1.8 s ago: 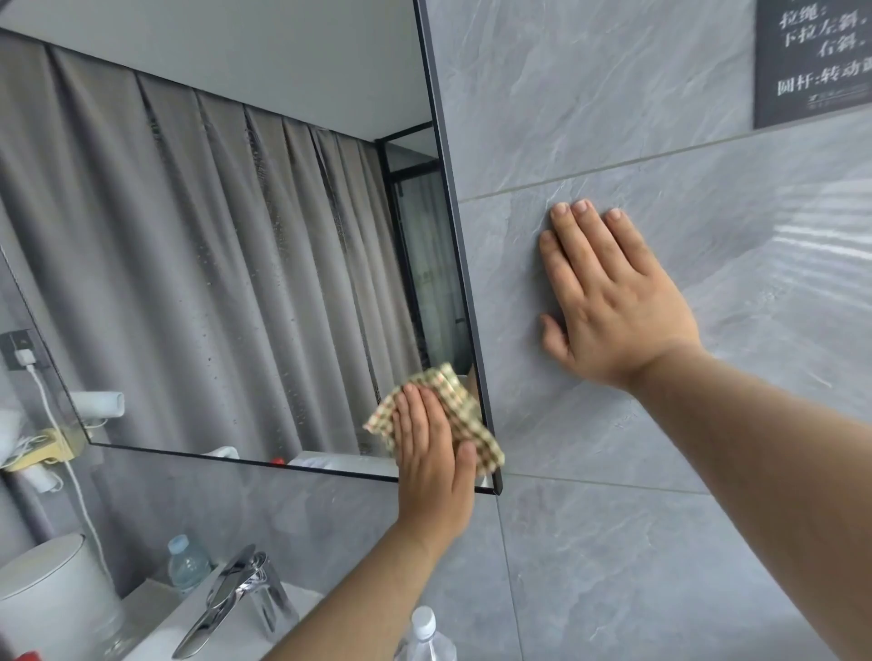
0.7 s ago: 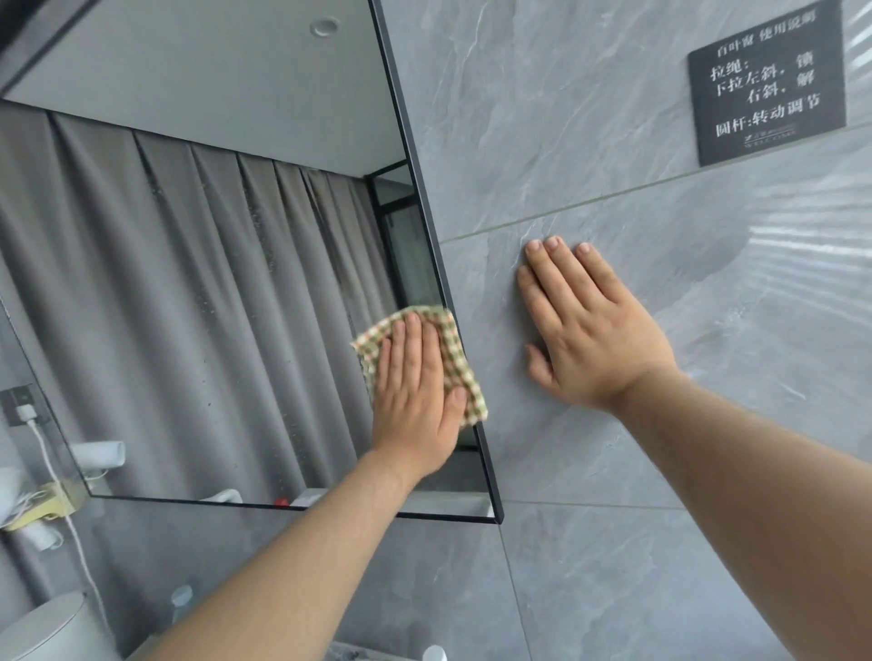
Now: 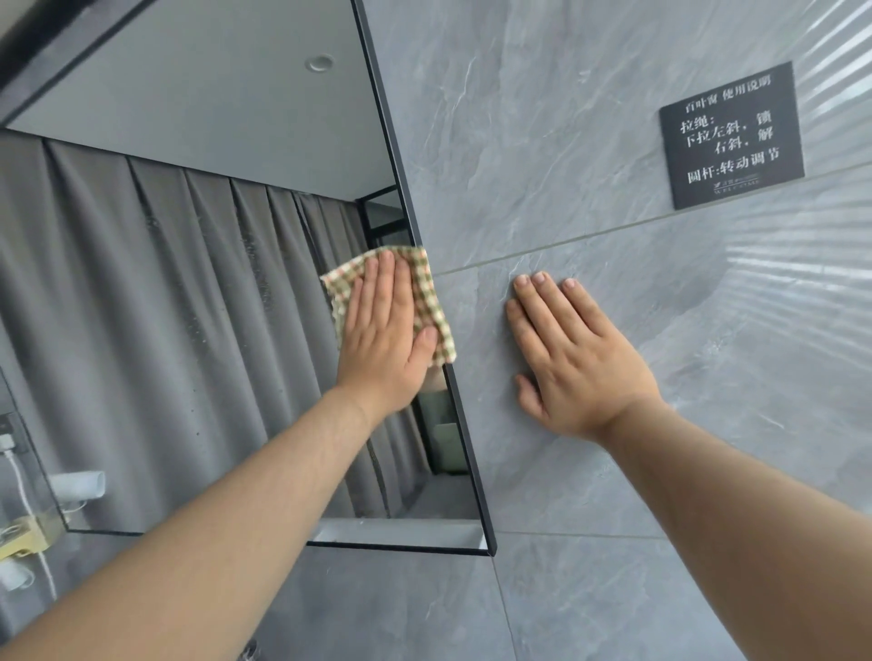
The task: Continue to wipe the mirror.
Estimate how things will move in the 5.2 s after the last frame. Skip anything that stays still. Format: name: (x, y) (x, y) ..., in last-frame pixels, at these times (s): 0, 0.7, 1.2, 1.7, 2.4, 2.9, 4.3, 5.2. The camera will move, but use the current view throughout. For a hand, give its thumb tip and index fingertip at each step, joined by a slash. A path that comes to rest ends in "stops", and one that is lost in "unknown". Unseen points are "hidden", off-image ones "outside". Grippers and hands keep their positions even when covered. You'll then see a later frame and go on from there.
yellow-green checkered cloth: (392, 305) (379, 214) (405, 315) (405, 318) (326, 57) outside (254, 28) (319, 290)
left hand: (425, 326)/(394, 263) (413, 232)/(375, 169) (441, 338)/(405, 277) (439, 334)/(403, 276) (362, 69)/(322, 3) outside (281, 40)/outside (347, 306)/(323, 245)
right hand: (526, 365)/(524, 292) (528, 363)/(525, 291) (525, 362)/(524, 289) (453, 187)/(436, 110) (453, 176)/(455, 109) stops

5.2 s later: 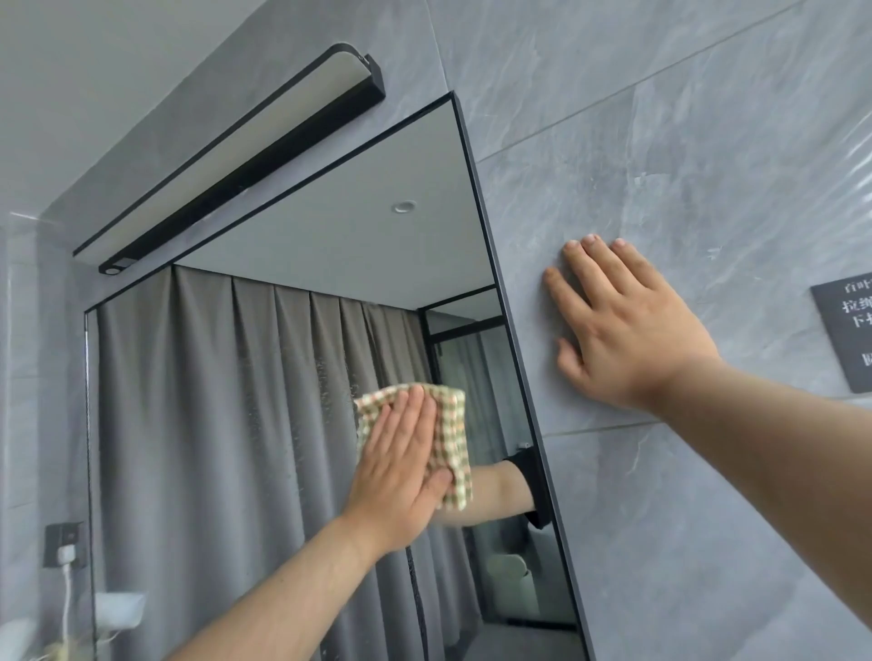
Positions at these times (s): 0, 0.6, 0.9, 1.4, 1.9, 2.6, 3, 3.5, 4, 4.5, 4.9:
yellow-green checkered cloth: (417, 439) (400, 219) (387, 253) (381, 424) (414, 349) (442, 341) (487, 493) (434, 204) (449, 235) (451, 212) (428, 146)
left hand: (444, 457)/(424, 392) (410, 210)/(394, 171) (400, 254)/(382, 213) (392, 441)/(373, 390) (431, 366)/(411, 313) (461, 366)/(439, 310) (509, 525)/(496, 452) (461, 211)/(437, 162) (479, 247)/(451, 196) (476, 224)/(454, 172) (454, 141)/(422, 105)

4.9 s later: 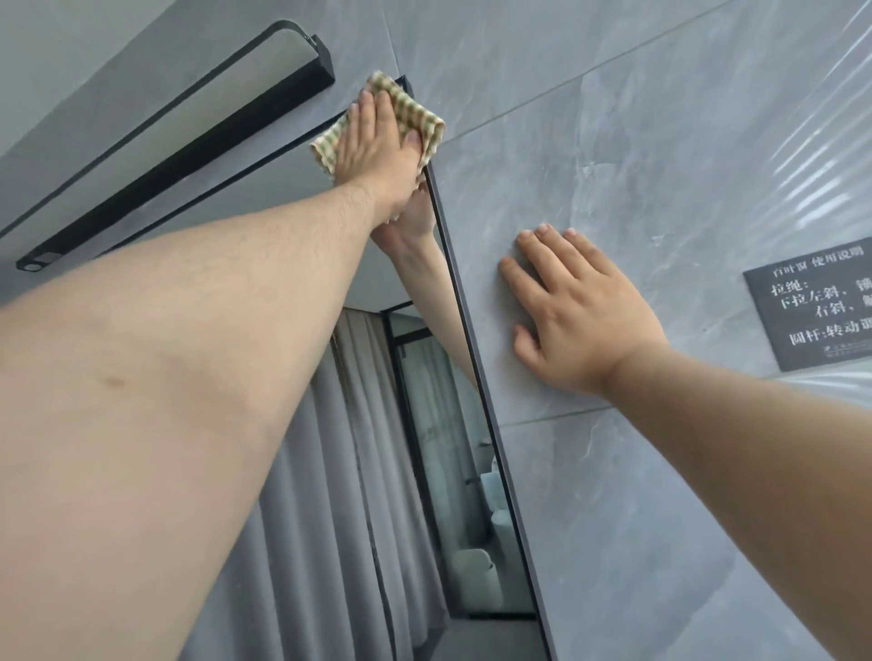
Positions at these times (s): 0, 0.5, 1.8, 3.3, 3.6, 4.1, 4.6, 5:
yellow-green checkered cloth: (380, 134) (357, 156) (310, 212) (205, 231) (271, 197) (366, 149) (363, 285) (332, 291)
left hand: (407, 129)/(373, 91) (376, 142)/(335, 115) (325, 205)/(290, 173) (206, 208)/(178, 194) (278, 178)/(250, 147) (385, 140)/(358, 93) (380, 289)/(363, 233) (346, 286)/(317, 239)
right hand: (524, 325)/(522, 266) (517, 331)/(514, 272) (461, 283)/(462, 237) (463, 290)/(461, 242) (461, 289)/(458, 243) (461, 290)/(460, 245) (468, 320)/(473, 269) (470, 318)/(472, 267)

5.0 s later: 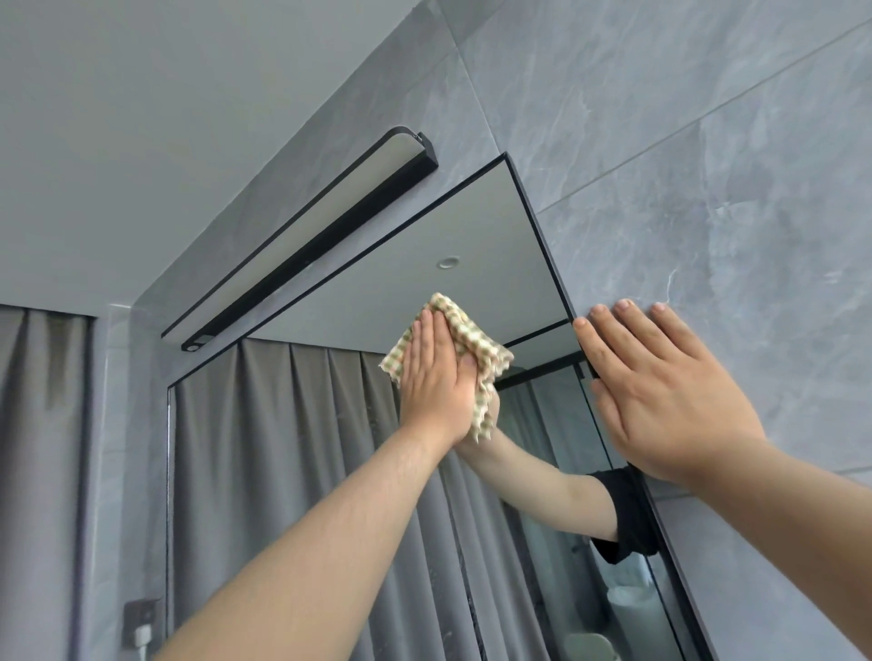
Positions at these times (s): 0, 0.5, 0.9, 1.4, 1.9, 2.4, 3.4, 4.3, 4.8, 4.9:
yellow-green checkered cloth: (448, 354) (408, 323) (380, 475) (412, 363) (425, 510) (420, 551) (408, 491) (421, 383) (501, 534) (496, 465)
left hand: (463, 349)/(432, 307) (418, 313)/(384, 286) (391, 468)/(351, 435) (428, 349)/(384, 328) (439, 502)/(387, 463) (435, 543)/(378, 504) (427, 482)/(377, 446) (449, 371)/(395, 346) (552, 582)/(497, 488) (546, 507)/(493, 422)
right hand: (602, 376)/(595, 322) (602, 376)/(596, 320) (600, 378)/(597, 319) (598, 379)/(596, 320) (596, 381)/(594, 319) (596, 382)/(591, 316) (618, 417)/(604, 348) (624, 428)/(609, 355) stops

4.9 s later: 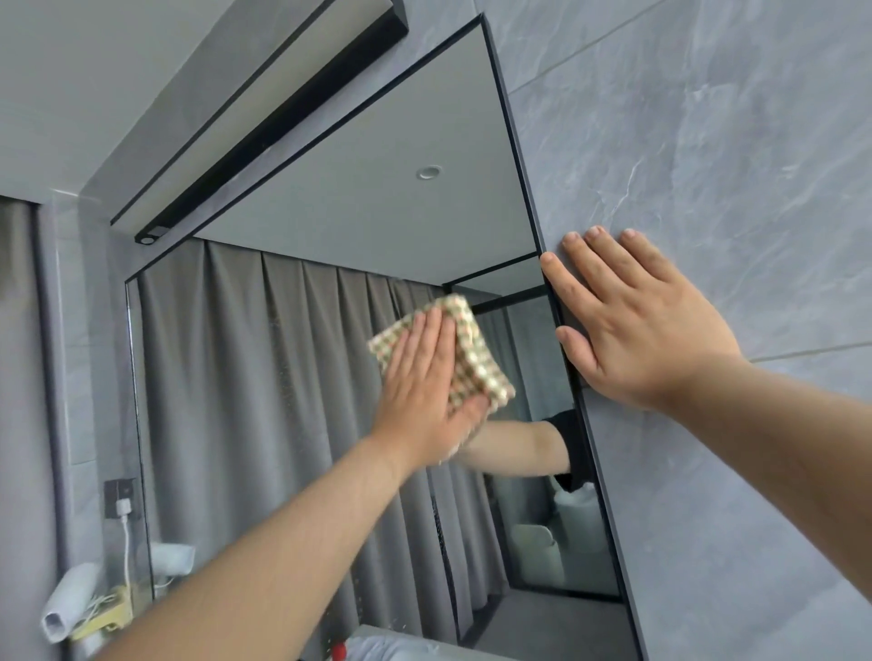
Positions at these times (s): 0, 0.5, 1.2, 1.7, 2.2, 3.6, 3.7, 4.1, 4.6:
yellow-green checkered cloth: (443, 356) (358, 290) (317, 396) (445, 379) (425, 358) (319, 475) (327, 525) (325, 479) (333, 431)
left hand: (486, 394)/(443, 315) (383, 279)/(335, 251) (335, 371)/(282, 364) (474, 388)/(456, 337) (471, 368)/(404, 310) (328, 455)/(286, 444) (332, 501)/(289, 495) (324, 449)/(282, 456) (346, 420)/(304, 407)

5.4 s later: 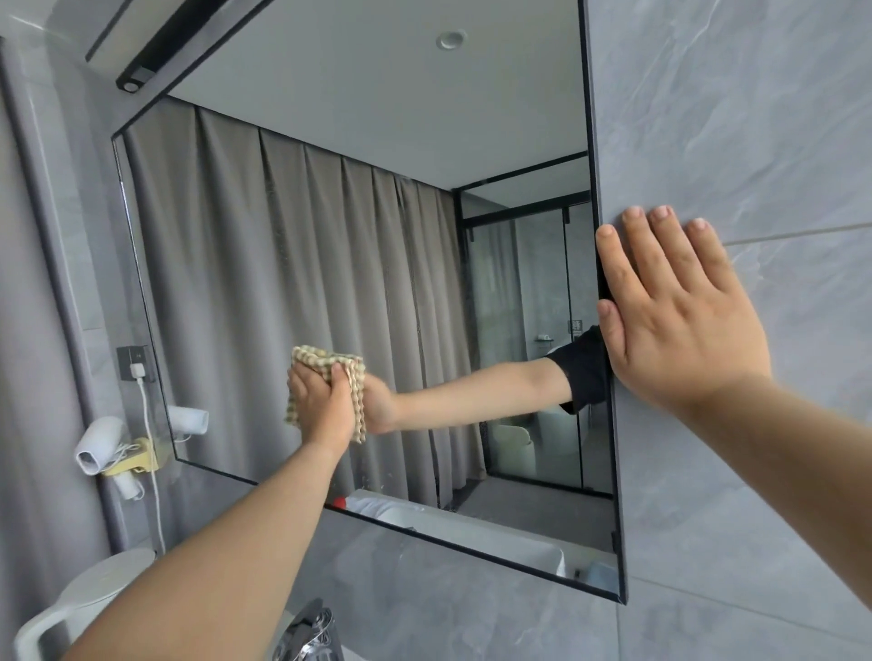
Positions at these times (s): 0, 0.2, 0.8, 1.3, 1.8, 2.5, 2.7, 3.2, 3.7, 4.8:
yellow-green checkered cloth: (327, 387) (329, 436) (429, 489) (349, 463) (410, 411) (438, 213) (432, 323) (423, 492) (550, 487) (410, 320)
left hand: (332, 364)/(293, 358) (329, 416)/(292, 412) (452, 498)/(398, 462) (348, 445)/(318, 443) (440, 423)/(389, 377) (464, 239)/(435, 179) (457, 345)/(424, 289) (443, 491)/(388, 464) (586, 506)/(536, 442) (433, 317)/(380, 281)
right hand: (609, 292)/(619, 221) (611, 308)/(620, 239) stops

